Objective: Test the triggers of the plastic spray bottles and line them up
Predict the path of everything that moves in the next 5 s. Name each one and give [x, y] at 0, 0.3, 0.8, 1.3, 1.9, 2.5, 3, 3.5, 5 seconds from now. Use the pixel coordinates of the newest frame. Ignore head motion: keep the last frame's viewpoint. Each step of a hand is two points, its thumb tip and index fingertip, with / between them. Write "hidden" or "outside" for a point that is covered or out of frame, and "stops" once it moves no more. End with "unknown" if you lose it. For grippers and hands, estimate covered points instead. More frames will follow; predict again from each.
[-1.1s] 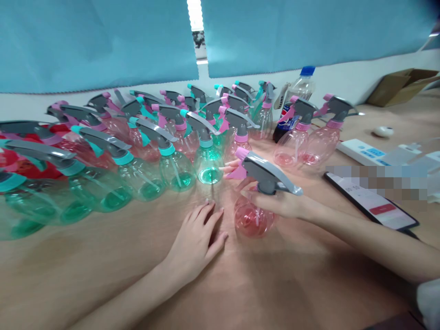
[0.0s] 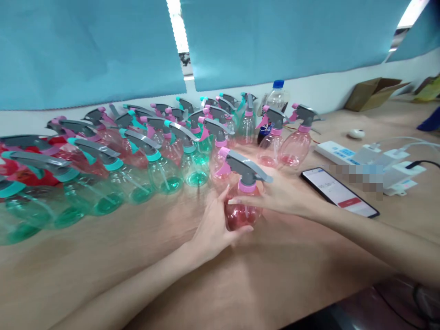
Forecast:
pink spray bottle: [245, 194] [260, 185] [257, 157] [248, 146] stops
pink spray bottle: [272, 139] [272, 139] [272, 139] [272, 139] [272, 139] [271, 139] [289, 164] [248, 195] [225, 195]
left hand: [251, 227]/[234, 185] [265, 217]/[246, 177] [244, 205]/[242, 186] [241, 207]/[245, 192] [251, 206]/[256, 193] [262, 208]/[270, 197] [268, 205]/[262, 179] [257, 224]/[240, 181] [215, 235]/[214, 209]
right hand: [232, 200]/[226, 173] [259, 193]/[257, 166] [253, 162]/[257, 153] [242, 149]/[246, 141] [280, 137]/[281, 136] [261, 139]/[270, 142] [279, 166]/[284, 162] [239, 203]/[241, 185] [224, 191]/[219, 185]

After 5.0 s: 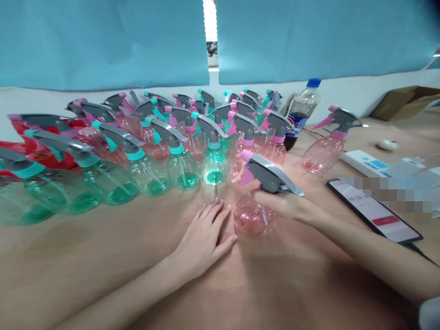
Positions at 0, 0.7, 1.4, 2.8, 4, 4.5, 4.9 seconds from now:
pink spray bottle: [259, 197] [260, 195] [275, 192] [281, 188] [284, 187] stops
right hand: [257, 193]/[253, 185] [253, 190]/[236, 178] [270, 189]/[251, 173] [266, 191]/[263, 190] [268, 192]/[244, 168] [269, 193]/[243, 166] [265, 191]/[244, 170]

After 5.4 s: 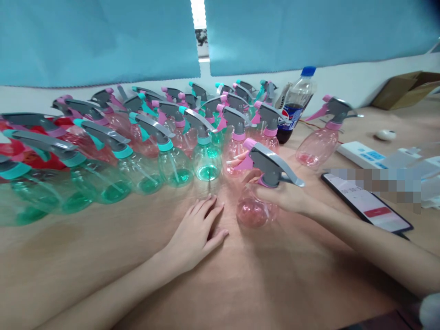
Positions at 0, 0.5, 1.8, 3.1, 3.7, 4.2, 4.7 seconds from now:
right hand: [254, 186]/[244, 184] [256, 188]/[249, 181] [252, 186]/[231, 168] [257, 189]/[258, 185] [254, 187]/[240, 179] [254, 187]/[232, 168] [253, 187]/[235, 174]

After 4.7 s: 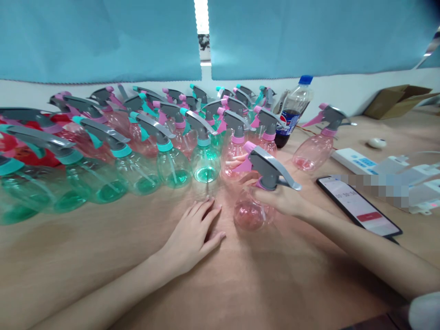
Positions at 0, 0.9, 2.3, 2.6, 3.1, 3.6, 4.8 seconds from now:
pink spray bottle: [258, 191] [259, 190] [257, 192] [258, 190] [306, 156] [291, 139] [292, 139]
left hand: [223, 233]/[221, 208] [224, 233]/[222, 208] [222, 229]/[223, 208] [226, 225]/[224, 205] [260, 220]/[261, 201] [272, 211]/[273, 196] [293, 192]/[295, 183]
right hand: [251, 190]/[234, 176] [254, 190]/[250, 183] [234, 197]/[230, 161] [249, 199]/[250, 176] [299, 156]/[300, 156] [286, 133]/[290, 135] [306, 144]/[314, 127]

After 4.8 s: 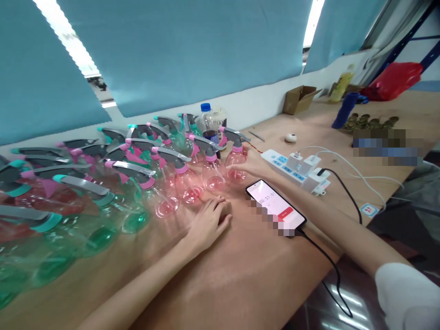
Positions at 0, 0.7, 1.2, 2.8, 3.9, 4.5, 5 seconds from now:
pink spray bottle: [237, 158] [236, 193] [177, 256] [140, 283] [139, 282] [140, 283] [142, 280]
left hand: [228, 216]/[229, 206] [223, 232]/[215, 205] [189, 292]/[161, 244] [135, 328]/[134, 284] [138, 319]/[141, 283] stops
right hand: [228, 167]/[233, 149] [224, 214]/[231, 192] [155, 298]/[158, 260] [126, 287]/[101, 281] [130, 285]/[85, 276] [130, 286]/[94, 288] unknown

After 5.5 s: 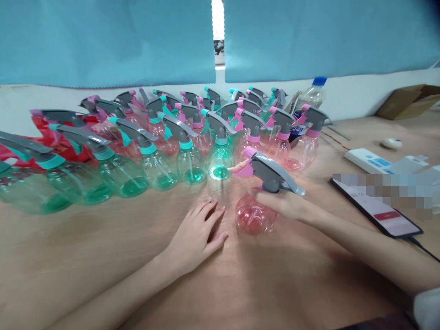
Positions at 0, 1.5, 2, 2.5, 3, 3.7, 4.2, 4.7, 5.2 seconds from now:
right hand: [252, 191]/[240, 173] [255, 195]/[243, 181] [257, 193]/[254, 188] [256, 193]/[242, 182] [255, 195]/[234, 164] [255, 195]/[240, 178] [257, 193]/[252, 187] [257, 192]/[251, 189] [251, 193]/[232, 166]

